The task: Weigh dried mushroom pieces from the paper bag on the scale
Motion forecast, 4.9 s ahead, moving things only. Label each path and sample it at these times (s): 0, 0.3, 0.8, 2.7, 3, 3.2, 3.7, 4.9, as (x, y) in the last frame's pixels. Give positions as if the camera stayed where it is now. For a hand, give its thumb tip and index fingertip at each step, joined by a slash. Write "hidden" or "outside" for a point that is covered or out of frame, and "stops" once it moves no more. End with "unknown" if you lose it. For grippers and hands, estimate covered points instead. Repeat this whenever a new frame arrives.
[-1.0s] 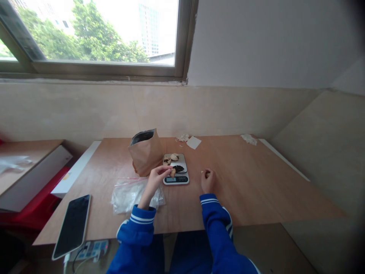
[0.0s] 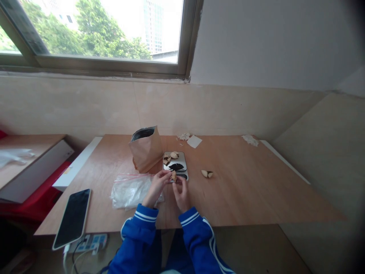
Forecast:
brown dried mushroom piece: (173, 176) (175, 177) (180, 156) (179, 160) stops
pale oval mushroom piece: (175, 155) (175, 155) (175, 155) (175, 155) (173, 154) (172, 152) (197, 172) (195, 170)
left hand: (172, 174)/(171, 173) (171, 177)/(170, 177) (156, 177)/(157, 178) stops
right hand: (175, 183)/(176, 177) (175, 179)/(176, 175) (183, 158)/(182, 157) (184, 163)/(182, 159) (174, 155)/(172, 152) (173, 153)/(171, 150) (196, 172)/(196, 167) (190, 170)/(191, 165)

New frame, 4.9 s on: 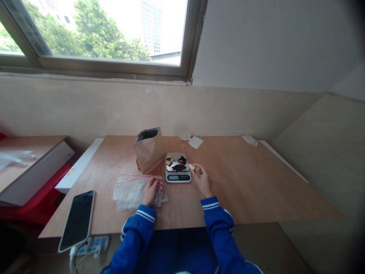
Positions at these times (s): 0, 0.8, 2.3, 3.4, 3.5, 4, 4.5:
pale oval mushroom piece: (198, 170) hidden (208, 177) stops
small pale mushroom slice: (192, 167) (188, 163) (174, 159) (172, 156) (178, 151) (198, 186) (202, 187)
left hand: (160, 180)/(161, 180) (160, 180)/(161, 180) (158, 193)/(162, 195) (137, 127)/(141, 124) (147, 114)/(151, 113) (151, 132)/(152, 133) (157, 128)/(160, 129)
right hand: (193, 170)/(194, 166) (190, 164)/(186, 165) (196, 192)/(192, 188) (176, 157)/(171, 155) (180, 152)/(176, 150) (202, 189)/(196, 183) (202, 190)/(199, 183)

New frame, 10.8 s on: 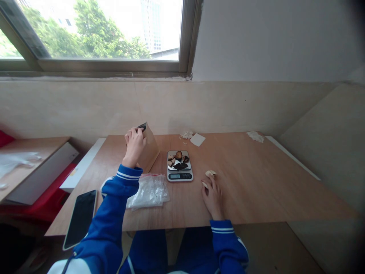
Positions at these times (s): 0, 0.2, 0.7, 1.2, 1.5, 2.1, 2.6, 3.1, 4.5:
left hand: (144, 137)/(143, 130) (143, 144)/(141, 138) (156, 189)/(153, 192) (148, 187)/(148, 184) (142, 185)/(141, 176) (144, 188)/(142, 178) (141, 186)/(142, 181) stops

